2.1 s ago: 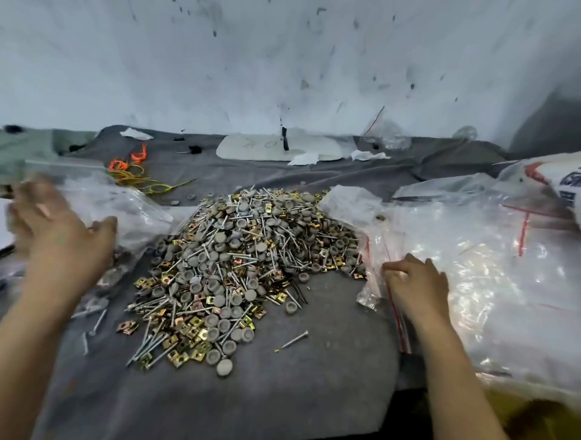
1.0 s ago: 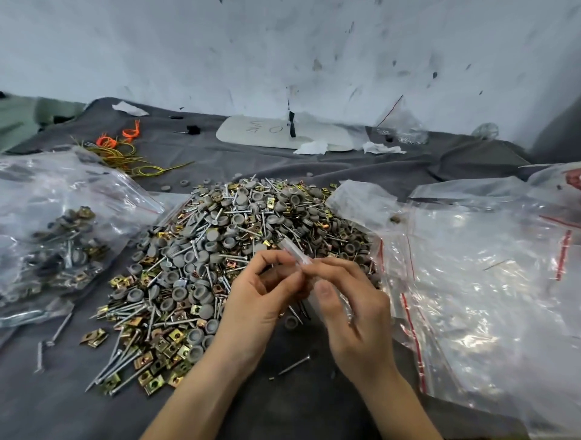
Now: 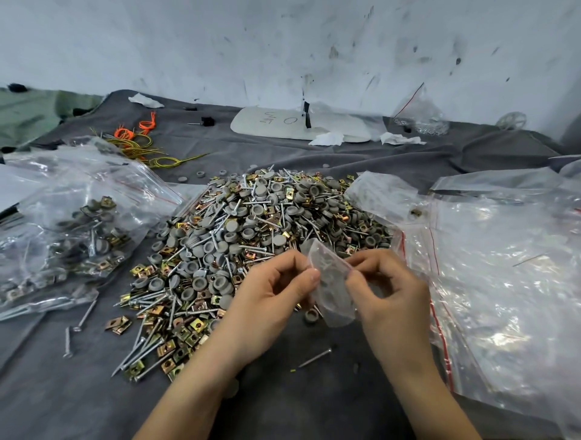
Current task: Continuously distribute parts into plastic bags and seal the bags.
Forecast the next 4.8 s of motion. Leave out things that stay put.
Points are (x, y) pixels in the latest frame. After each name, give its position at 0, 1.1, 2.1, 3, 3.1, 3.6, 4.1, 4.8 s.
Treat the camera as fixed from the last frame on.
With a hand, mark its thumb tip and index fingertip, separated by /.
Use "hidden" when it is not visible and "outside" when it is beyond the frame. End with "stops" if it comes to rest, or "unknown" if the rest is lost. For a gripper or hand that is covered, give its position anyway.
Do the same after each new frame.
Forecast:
small clear zip bag with red stripe: (332, 285) (242, 292) (349, 324) (323, 297) (313, 291) (261, 277) (277, 279) (317, 300)
long silver screw: (314, 358) (308, 362) (363, 237) (309, 335) (300, 353) (263, 348) (270, 348) (305, 358)
left hand: (328, 269)/(315, 288) (195, 205)/(185, 226) (314, 296)/(315, 297) (292, 278)/(298, 279) (279, 270)/(289, 269) (230, 248)/(240, 244) (252, 254)/(258, 253) (297, 273)/(300, 270)
right hand: (340, 271)/(345, 277) (298, 361)/(298, 343) (364, 227)/(361, 216) (369, 224)/(360, 210) (361, 237)/(356, 235) (304, 299)/(306, 298) (337, 249)/(350, 245) (354, 228)/(352, 217)

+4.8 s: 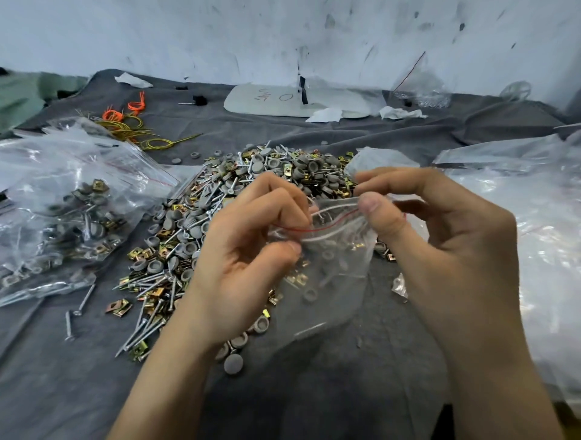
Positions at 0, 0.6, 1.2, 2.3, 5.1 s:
small clear zip bag with red stripe: (320, 272) (285, 262) (258, 254) (321, 270) (296, 246)
long silver screw: (310, 329) (282, 331) (256, 320) (293, 322) hidden
left hand: (298, 245)/(301, 242) (252, 229)/(257, 225) (224, 218)/(237, 215) (295, 242)/(298, 247) (269, 215)/(282, 222)
right hand: (357, 195)/(355, 184) (298, 280)/(299, 277) (278, 277)/(282, 268) (387, 192)/(378, 186) (376, 184)/(371, 154)

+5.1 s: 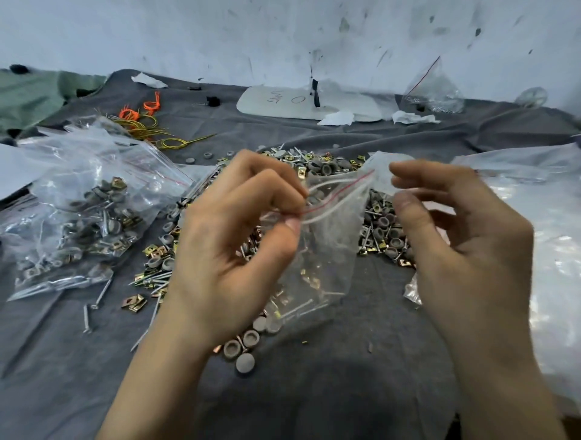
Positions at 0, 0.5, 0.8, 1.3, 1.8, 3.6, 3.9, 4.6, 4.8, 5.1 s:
small clear zip bag with red stripe: (316, 249) (292, 239) (279, 232) (257, 223) (363, 265) (351, 253) (257, 208) (288, 218) (371, 269) (379, 297)
round grey plastic cap: hidden (261, 323) hidden hidden hidden (340, 304) (321, 296) (278, 277) (328, 326) (358, 335)
round grey plastic cap: hidden hidden hidden (283, 337) (283, 337) (283, 337) (283, 336) (381, 253) (479, 223) hidden
right hand: (395, 190)/(392, 160) (251, 308)/(240, 305) (249, 301)/(251, 292) (295, 270)/(304, 272) (388, 212)/(367, 208) (402, 225)/(397, 221) (267, 339)/(278, 322) (374, 251)/(361, 249) (465, 236)/(463, 229) (402, 234)/(380, 228)

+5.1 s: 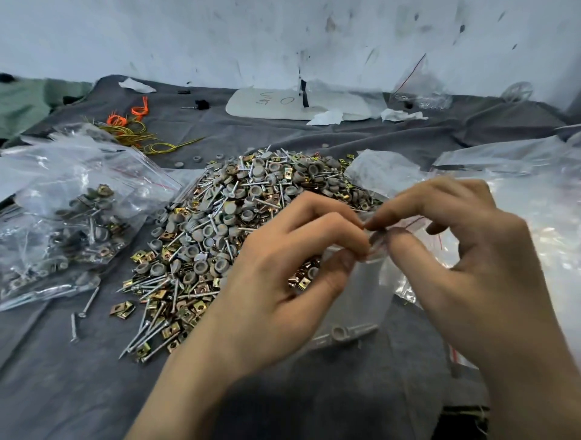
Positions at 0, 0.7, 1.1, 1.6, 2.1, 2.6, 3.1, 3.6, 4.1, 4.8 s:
small clear zip bag with red stripe: (359, 295) (296, 250) (320, 257) (319, 257) (308, 255) (324, 267) (312, 255) (317, 255) (311, 254) (320, 258)
round grey plastic cap: hidden hidden hidden hidden hidden hidden hidden hidden (387, 245) (341, 204)
left hand: (349, 245)/(365, 255) (276, 216)/(289, 217) (299, 230)/(313, 237) (301, 224)/(318, 229) (288, 218)/(304, 221) (313, 228)/(326, 239) (294, 224)/(310, 227) (299, 226)/(315, 229) (290, 221)/(308, 230) (303, 227)/(321, 236)
right hand: (380, 232)/(359, 226) (312, 272)/(304, 270) (375, 192)/(392, 168) (387, 206)/(373, 193) (326, 249)/(329, 249) (342, 200)/(336, 189) (341, 246)/(335, 236) (353, 172)/(364, 157) (385, 242)/(382, 239) (344, 194)/(339, 182)

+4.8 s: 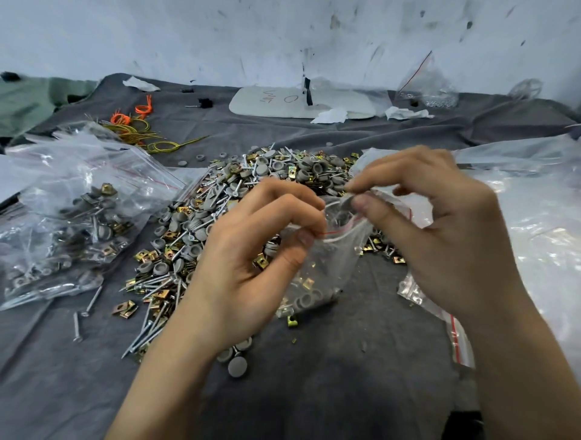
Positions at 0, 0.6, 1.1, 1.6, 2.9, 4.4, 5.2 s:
small clear zip bag with red stripe: (325, 259) (247, 208) (211, 215) (203, 215) (338, 263) (263, 221) (313, 259)
square brass clip nut: (291, 320) (291, 320) (291, 320) (284, 317) (415, 196) hidden hidden
left hand: (308, 227)/(326, 237) (198, 176)/(208, 164) (163, 166)/(169, 162) (149, 165)/(155, 156) (320, 234)/(335, 250) (220, 175)/(229, 165) (303, 215)/(317, 215)
right hand: (350, 193)/(345, 181) (291, 258)/(295, 256) (298, 256)/(293, 254) (269, 325)/(284, 309) (422, 194)/(447, 176) (318, 267)/(308, 264) (385, 193)/(383, 183)

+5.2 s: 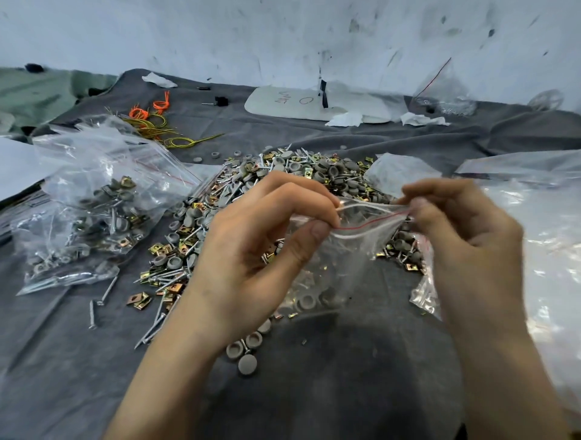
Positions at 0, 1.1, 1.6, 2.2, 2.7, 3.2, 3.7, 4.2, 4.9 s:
small clear zip bag with red stripe: (334, 261) (289, 229) (330, 271) (315, 253) (278, 237) (283, 241) (325, 267) (325, 263) (266, 230)
square brass clip nut: hidden (316, 281) (393, 196) hidden hidden hidden hidden hidden hidden
square brass clip nut: hidden hidden hidden hidden (311, 273) (311, 277) (370, 196) hidden hidden
left hand: (327, 217)/(340, 218) (254, 180)/(267, 178) (325, 216)/(342, 228) (299, 202)/(315, 211) (252, 183)/(265, 184) (263, 187)/(276, 188) (325, 217)/(339, 223) (314, 213)/(333, 225) (245, 179)/(258, 180)
right hand: (405, 199)/(405, 189) (318, 275)/(321, 279) (387, 202)/(391, 183) (347, 250)/(347, 255) (304, 279)/(306, 270) (306, 281)/(310, 278) (375, 200)/(359, 166) (402, 195)/(387, 167) (315, 274)/(301, 275)

